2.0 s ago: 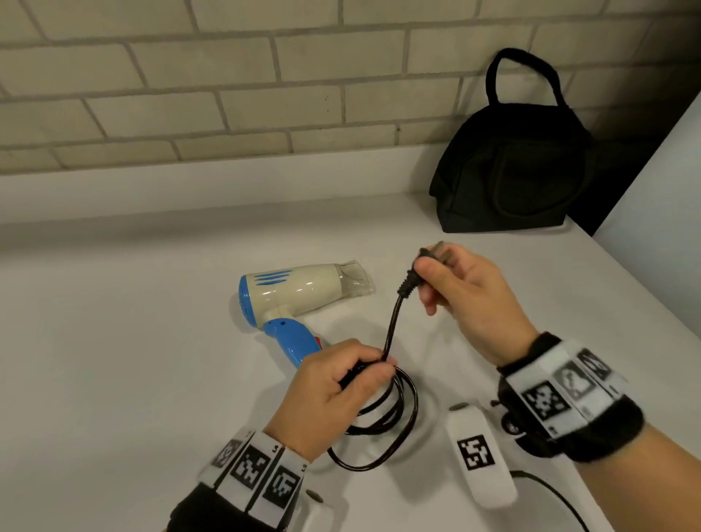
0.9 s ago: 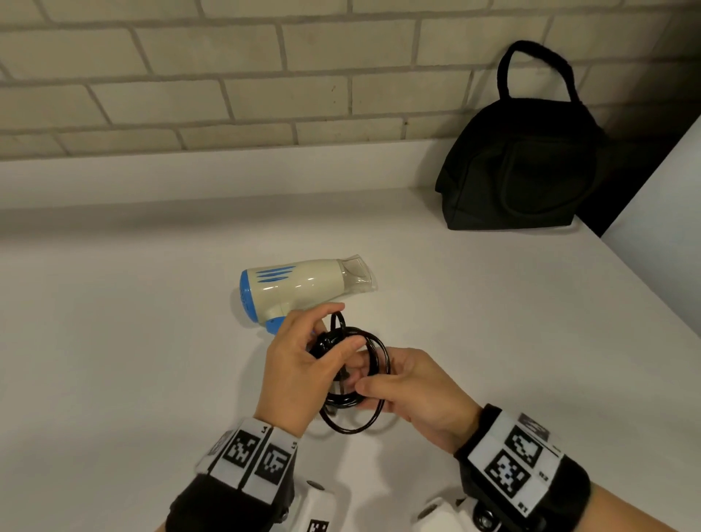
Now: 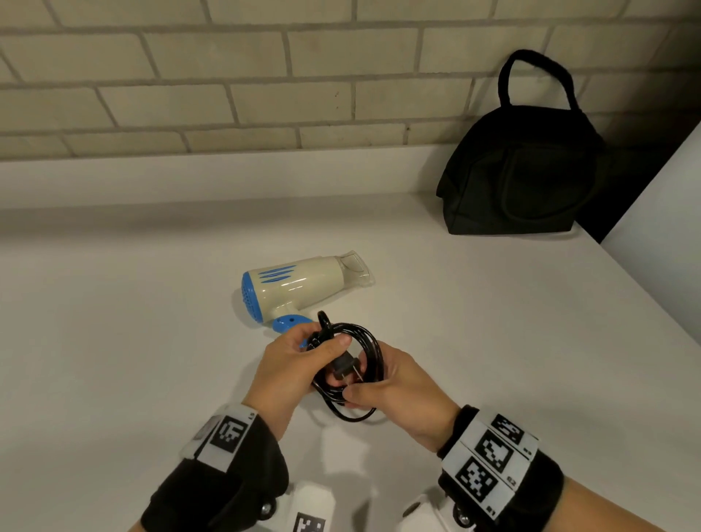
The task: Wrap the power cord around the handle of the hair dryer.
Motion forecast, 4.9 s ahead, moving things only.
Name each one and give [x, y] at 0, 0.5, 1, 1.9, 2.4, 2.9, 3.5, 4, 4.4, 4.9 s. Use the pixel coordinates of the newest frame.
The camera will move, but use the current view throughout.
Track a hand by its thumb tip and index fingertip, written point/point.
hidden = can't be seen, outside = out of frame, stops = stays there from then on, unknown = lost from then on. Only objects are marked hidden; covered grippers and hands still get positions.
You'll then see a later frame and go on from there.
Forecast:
black power cord with plug: [348, 367] [357, 369] [354, 379] [350, 406] [370, 419] [372, 404] [367, 394] [369, 388] [368, 379] [363, 380]
left hand: [352, 337]/[344, 326] [360, 327]/[350, 360] [359, 317]/[357, 305] [358, 336]/[368, 343] [388, 383]/[391, 371] [403, 385]/[398, 374] [389, 369]/[371, 350] [386, 354]/[373, 322] [368, 380]/[367, 326] [362, 398]/[352, 326]
right hand: [343, 397]/[344, 372] [356, 368]/[351, 324] [375, 358]/[352, 349] [358, 376]/[351, 381] [345, 382]/[349, 368] [366, 344]/[371, 340] [372, 329]/[365, 351] [376, 388]/[371, 370] [372, 346]/[390, 341] [372, 355]/[371, 335]

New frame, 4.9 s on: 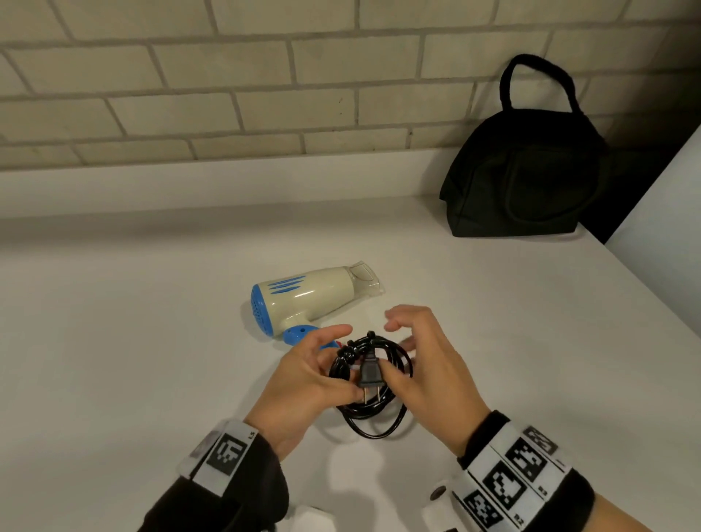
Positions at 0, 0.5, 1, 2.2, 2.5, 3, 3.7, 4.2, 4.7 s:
cream and blue hair dryer: [307, 297] [309, 297] [307, 287] [300, 270] [302, 272] [307, 284] [306, 283] [304, 286] [310, 292]
black power cord with plug: [371, 382] [373, 376] [371, 353] [329, 326] [326, 333] [328, 343] [350, 360] [346, 368] [324, 380]
left hand: [370, 400]/[360, 329] [363, 379]/[358, 316] [346, 328]/[337, 325] [324, 307]/[302, 297] [276, 273]/[311, 287] [271, 280]/[310, 306] [351, 318]/[363, 287] [357, 343]/[338, 323] [326, 347]/[317, 325]
right hand: [379, 357]/[378, 337] [368, 356]/[371, 336] [391, 302]/[393, 308] [338, 295]/[348, 293] [316, 306]/[335, 301] [342, 308]/[341, 353] [352, 335]/[353, 317] [348, 335]/[361, 325] [325, 341]/[330, 332]

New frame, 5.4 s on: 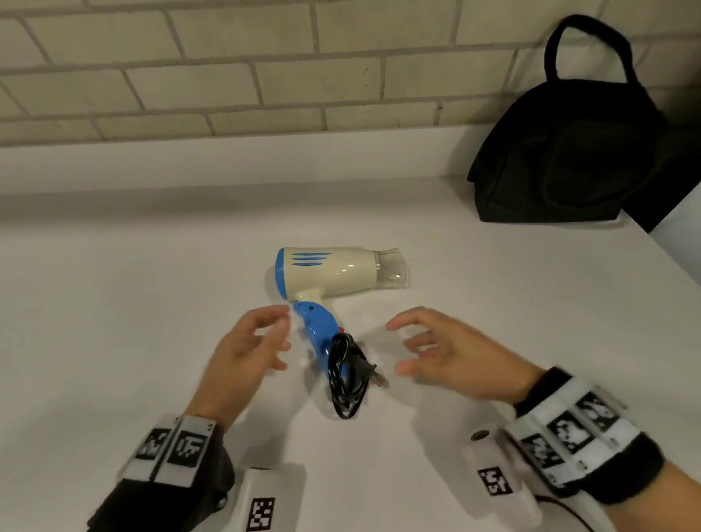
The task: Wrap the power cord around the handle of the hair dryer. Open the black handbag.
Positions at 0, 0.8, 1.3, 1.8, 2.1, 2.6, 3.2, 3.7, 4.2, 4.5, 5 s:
black handbag: [564, 151] hidden hidden hidden [632, 268] [551, 279] [545, 281] [577, 263] [604, 272] [557, 269] [560, 281]

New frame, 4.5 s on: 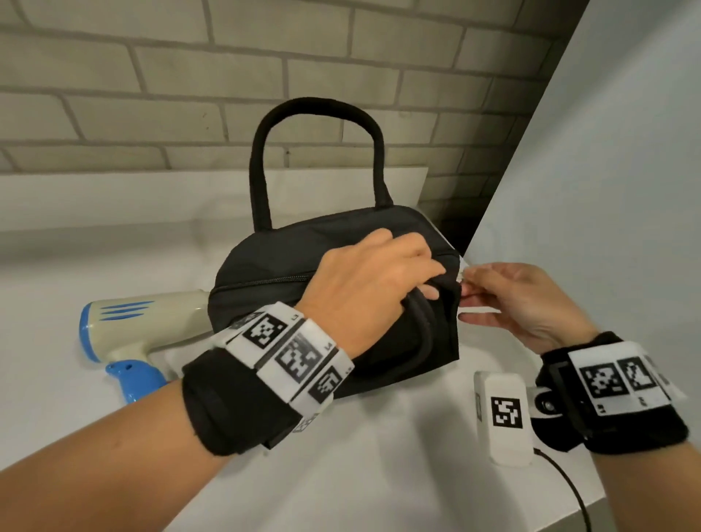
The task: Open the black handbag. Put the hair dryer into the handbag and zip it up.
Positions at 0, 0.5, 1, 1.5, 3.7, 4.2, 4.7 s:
black handbag: [337, 298] [351, 308] [346, 300] [338, 300] [359, 302] [346, 295] [340, 293]
left hand: [433, 283]/[439, 270] [450, 295]/[449, 282] [391, 261]/[417, 242] [437, 263]/[436, 265] [317, 208]/[346, 198] [297, 214]/[318, 187] [110, 390]/[102, 421]
right hand: [460, 267]/[454, 279] [455, 252]/[447, 270] [439, 238]/[445, 258] [424, 277]/[434, 271] [408, 416]/[422, 374] [377, 299]/[354, 241] [264, 399]/[247, 376]

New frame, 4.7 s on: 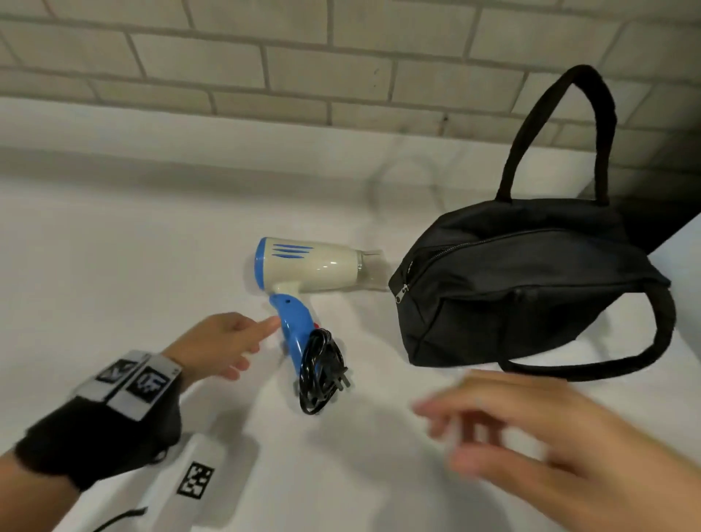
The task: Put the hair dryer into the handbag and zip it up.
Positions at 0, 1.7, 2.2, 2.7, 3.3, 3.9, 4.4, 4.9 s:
cream and blue hair dryer: [312, 270] [269, 244] outside hidden [512, 192] [520, 269] [522, 284] [525, 272]
black power cord with plug: [322, 371] [269, 383] [543, 372] outside [546, 275] hidden hidden hidden
black handbag: [520, 285] [520, 285] [520, 285] [537, 290] [563, 340] [571, 346] [521, 352] [512, 327]
left hand: [276, 317]/[263, 341] [279, 367]/[273, 296] [418, 330]/[440, 228] [528, 301]/[522, 249] [488, 331]/[535, 298] [516, 359]/[528, 326] [438, 314]/[463, 284] [408, 247]/[415, 252]
right hand: [443, 375]/[415, 345] [235, 377]/[255, 308] [502, 426]/[497, 245] outside [544, 281]/[517, 208] [542, 313]/[503, 291] [544, 329]/[535, 308] [539, 329]/[519, 298]

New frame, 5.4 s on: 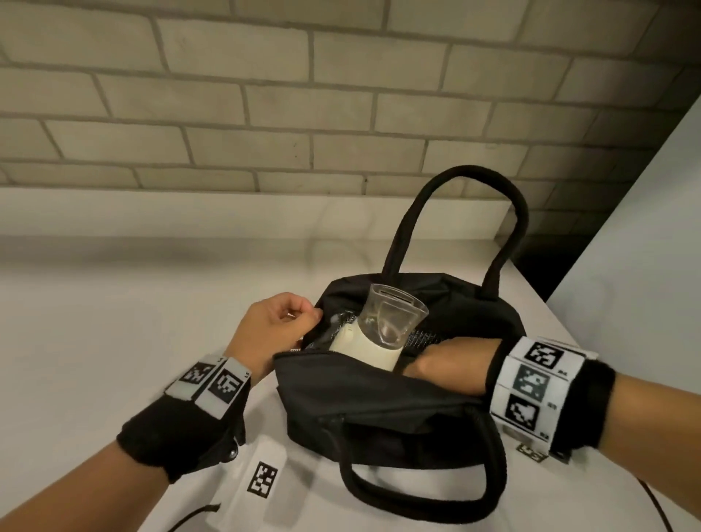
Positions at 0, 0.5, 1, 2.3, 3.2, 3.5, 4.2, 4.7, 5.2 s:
cream and blue hair dryer: [370, 340] [389, 325] [389, 325] hidden hidden hidden hidden hidden hidden
black handbag: [400, 378] [409, 365] [402, 348] [402, 359] [402, 369] [400, 373] [394, 381] [401, 365] [395, 355]
left hand: [319, 306]/[318, 314] [339, 301]/[371, 258] [329, 258]/[321, 268] [308, 350]/[313, 373] [288, 331]/[274, 354] [314, 323]/[281, 355] [312, 364]/[307, 362] [346, 384]/[374, 330] [466, 324]/[464, 310]
right hand: [408, 391]/[394, 389] [474, 337]/[439, 302] [446, 286]/[441, 265] [380, 389]/[356, 296] [297, 366]/[281, 321] [294, 321]/[306, 316] [337, 305]/[362, 312] [510, 291]/[514, 310] [523, 315]/[528, 326]

